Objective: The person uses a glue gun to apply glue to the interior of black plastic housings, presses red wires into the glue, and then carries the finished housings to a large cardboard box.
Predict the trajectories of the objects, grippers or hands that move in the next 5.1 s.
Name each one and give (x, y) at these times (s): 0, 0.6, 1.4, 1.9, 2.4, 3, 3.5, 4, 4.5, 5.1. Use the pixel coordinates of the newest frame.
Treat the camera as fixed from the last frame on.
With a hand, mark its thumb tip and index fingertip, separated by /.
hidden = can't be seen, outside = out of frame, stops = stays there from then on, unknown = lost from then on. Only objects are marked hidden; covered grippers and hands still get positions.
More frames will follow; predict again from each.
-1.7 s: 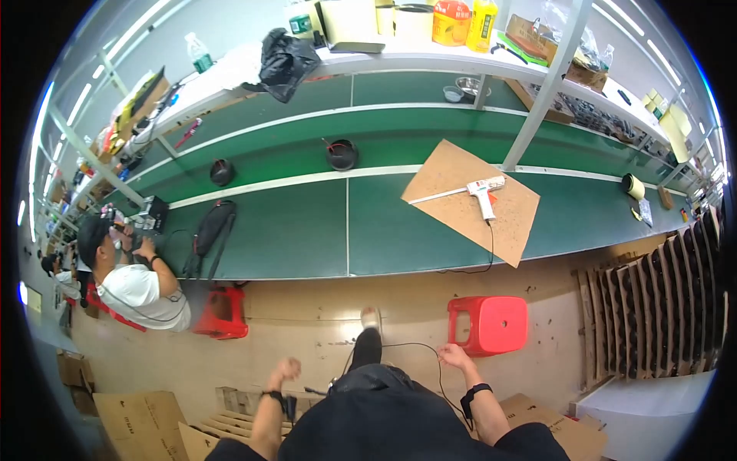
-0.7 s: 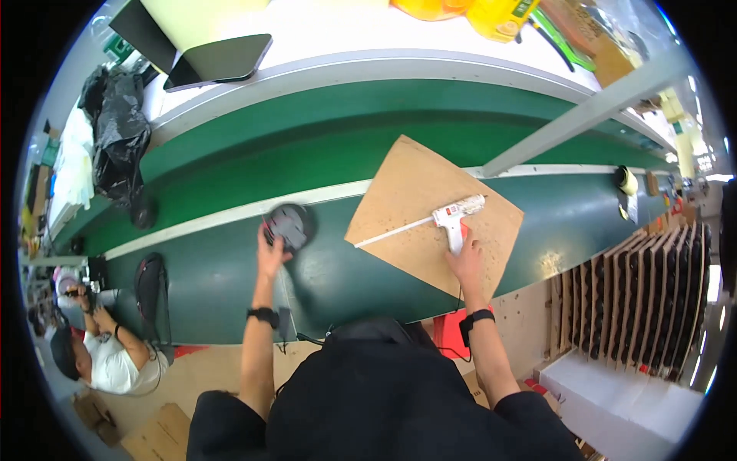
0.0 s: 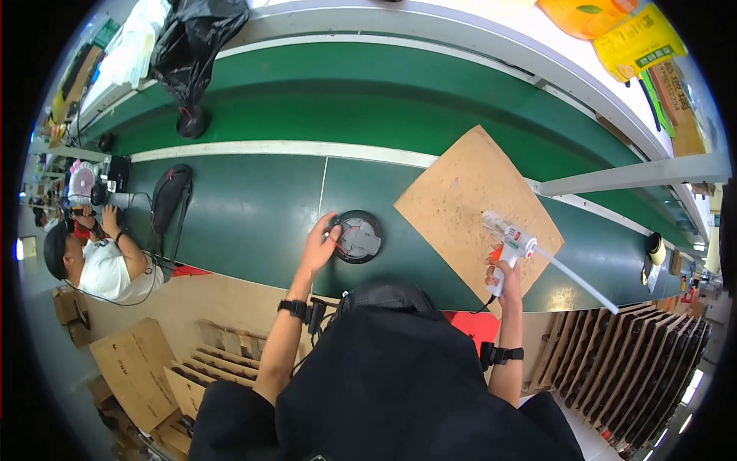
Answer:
white hot glue gun: (510, 239) (428, 271) (388, 296) (383, 299) (484, 259) (482, 252) (486, 253) (470, 261) (382, 295) (381, 295)
round black housing with red wires: (357, 236) (368, 250) (360, 265) stops
left hand: (339, 235)/(334, 217) (360, 256)/(361, 237) (373, 242)/(372, 242) (377, 242)/(377, 240) (365, 244)/(366, 241) (365, 244)/(366, 241) (366, 243)/(366, 240) stops
right hand: (495, 262)/(496, 247) (430, 296)/(426, 285) (400, 325)/(406, 309) (399, 327)/(403, 311) (474, 275)/(479, 275) (479, 265)/(480, 267) (480, 265)/(480, 272) (467, 280)/(470, 281) (403, 317)/(407, 308) (402, 316)/(407, 308)

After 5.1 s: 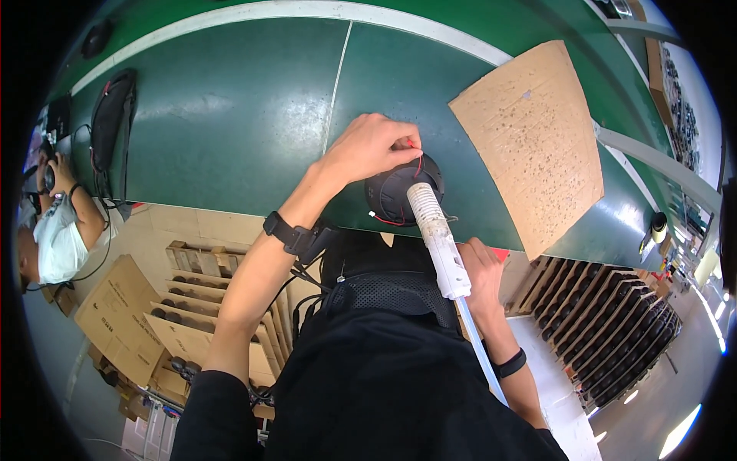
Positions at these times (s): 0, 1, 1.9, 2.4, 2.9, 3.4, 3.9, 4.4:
white hot glue gun: (439, 242) (442, 241) (456, 265) (452, 268) (447, 267) (571, 202) (566, 190) (489, 260)
left hand: (416, 154)/(412, 147) (384, 202)/(387, 198) (390, 200)/(391, 194) (422, 163)/(423, 159) (423, 161)/(424, 155) (377, 172)/(379, 167) (375, 172)/(377, 167) (416, 174)/(419, 170)
right hand: (449, 261)/(456, 252) (450, 263)/(458, 254) (457, 287)/(460, 270) (456, 288)/(462, 277) (455, 289)/(459, 275) (556, 215)/(554, 217) (554, 201)/(553, 202) (485, 280)/(489, 271)

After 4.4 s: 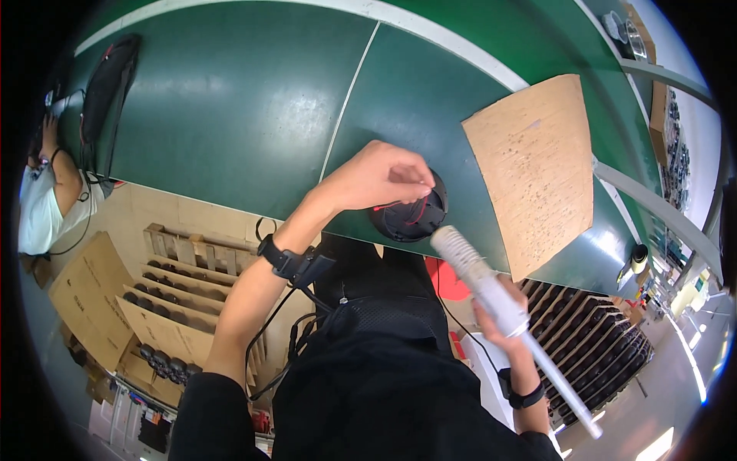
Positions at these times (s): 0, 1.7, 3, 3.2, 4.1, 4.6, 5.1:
white hot glue gun: (481, 282) (443, 286) (443, 284) (441, 287) (445, 291) (443, 293) (441, 288)
left hand: (423, 191)/(426, 187) (352, 228)/(351, 228) (351, 221)/(351, 221) (351, 221)/(351, 219) (348, 211)/(348, 208) (351, 203)/(351, 200) (340, 224)/(341, 222)
right hand: (475, 301)/(480, 293) (447, 305)/(456, 294) (446, 305)/(456, 297) (446, 309)/(455, 299) (431, 308)/(437, 302) (430, 313)/(439, 299) (429, 307)/(436, 297)

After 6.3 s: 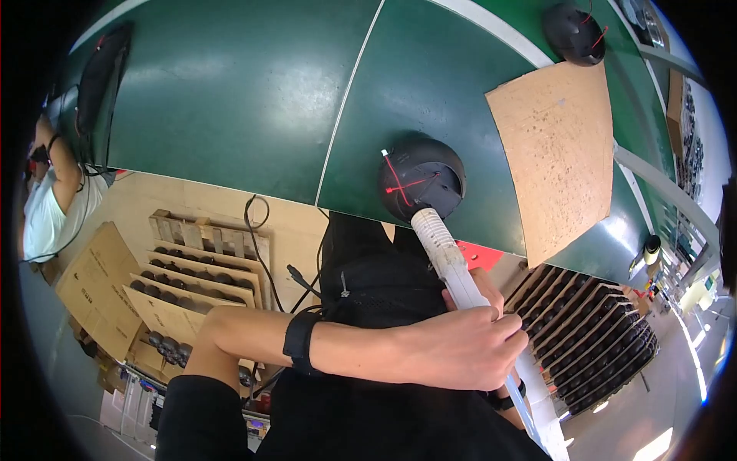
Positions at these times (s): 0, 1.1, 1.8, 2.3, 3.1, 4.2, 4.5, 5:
white hot glue gun: (450, 265) (438, 262) (445, 276) (433, 263) (428, 269) (429, 269) (457, 266) (513, 261)
round black housing with red wires: (423, 180) (423, 180) (423, 180) (423, 180) (423, 180) (423, 180) (399, 168) (403, 138)
left hand: (486, 354)/(478, 348) (469, 344)/(469, 337) (400, 232)/(421, 206) (367, 201)/(374, 192) (394, 172)/(395, 167) (401, 172)/(401, 165) (367, 192)/(386, 148) (369, 178)/(364, 97)
right hand: (450, 296)/(451, 281) (443, 302)/(443, 285) (439, 297)/(441, 283) (433, 284)/(435, 274) (429, 295)/(430, 274) (432, 295)/(437, 278) (450, 289)/(456, 271) (498, 283)/(502, 266)

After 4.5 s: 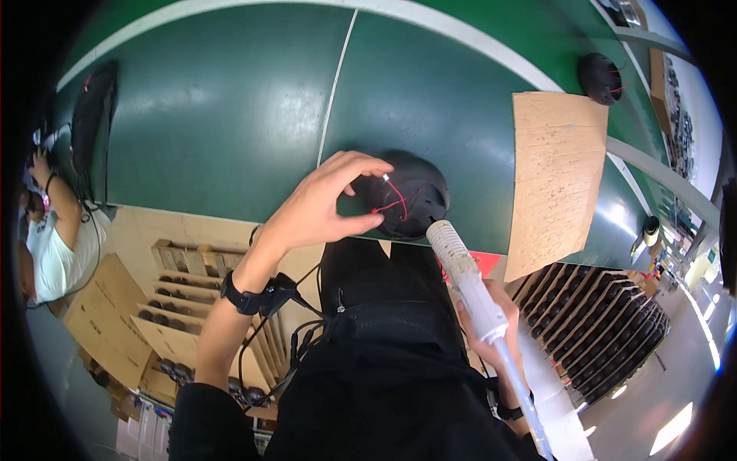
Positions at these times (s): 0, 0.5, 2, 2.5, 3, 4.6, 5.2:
white hot glue gun: (468, 281) (520, 269) (583, 224) (595, 221) (589, 214) (536, 294) (545, 265)
round black housing with red wires: (408, 197) (388, 161) (396, 97) stops
round black housing with red wires: (600, 78) (600, 78) (492, 130) (494, 128) (494, 128) (509, 173) (509, 176)
left hand: (376, 220)/(391, 175) (375, 203)/(363, 123) (483, 173)/(485, 100) (615, 269)/(621, 261) (615, 259)/(617, 252) (517, 180)/(527, 167) (520, 171)/(531, 158)
right hand: (463, 303)/(467, 286) (507, 292)/(510, 275) (574, 243)/(575, 232) (573, 237)/(572, 229) (574, 241)/(574, 235) (549, 325)/(555, 309) (541, 285)/(551, 261)

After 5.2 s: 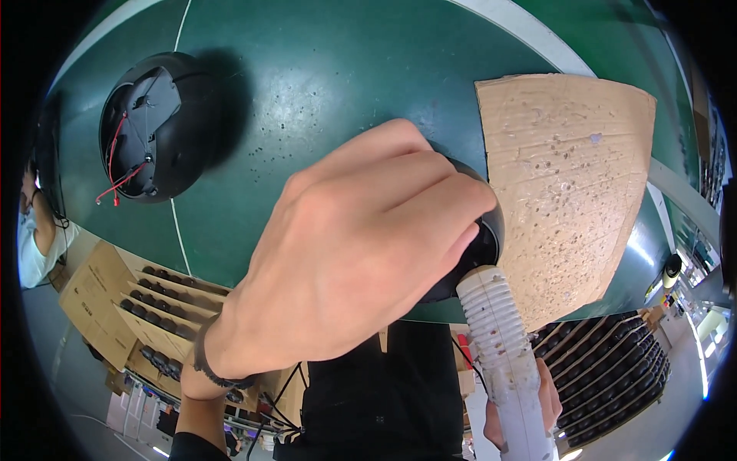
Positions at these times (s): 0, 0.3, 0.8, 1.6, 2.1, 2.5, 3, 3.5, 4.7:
round black housing with red wires: (438, 230) (428, 229) (428, 229) (428, 229) (428, 229) (428, 229) (426, 233) (422, 233) (426, 224)
left hand: (453, 229)/(477, 204) (414, 269)/(443, 240) (405, 331)/(420, 308) (411, 344)/(429, 319) (456, 292)/(476, 237) (372, 300)/(377, 278) (404, 223)/(413, 210) (392, 228)/(397, 218) (385, 234)/(391, 223)

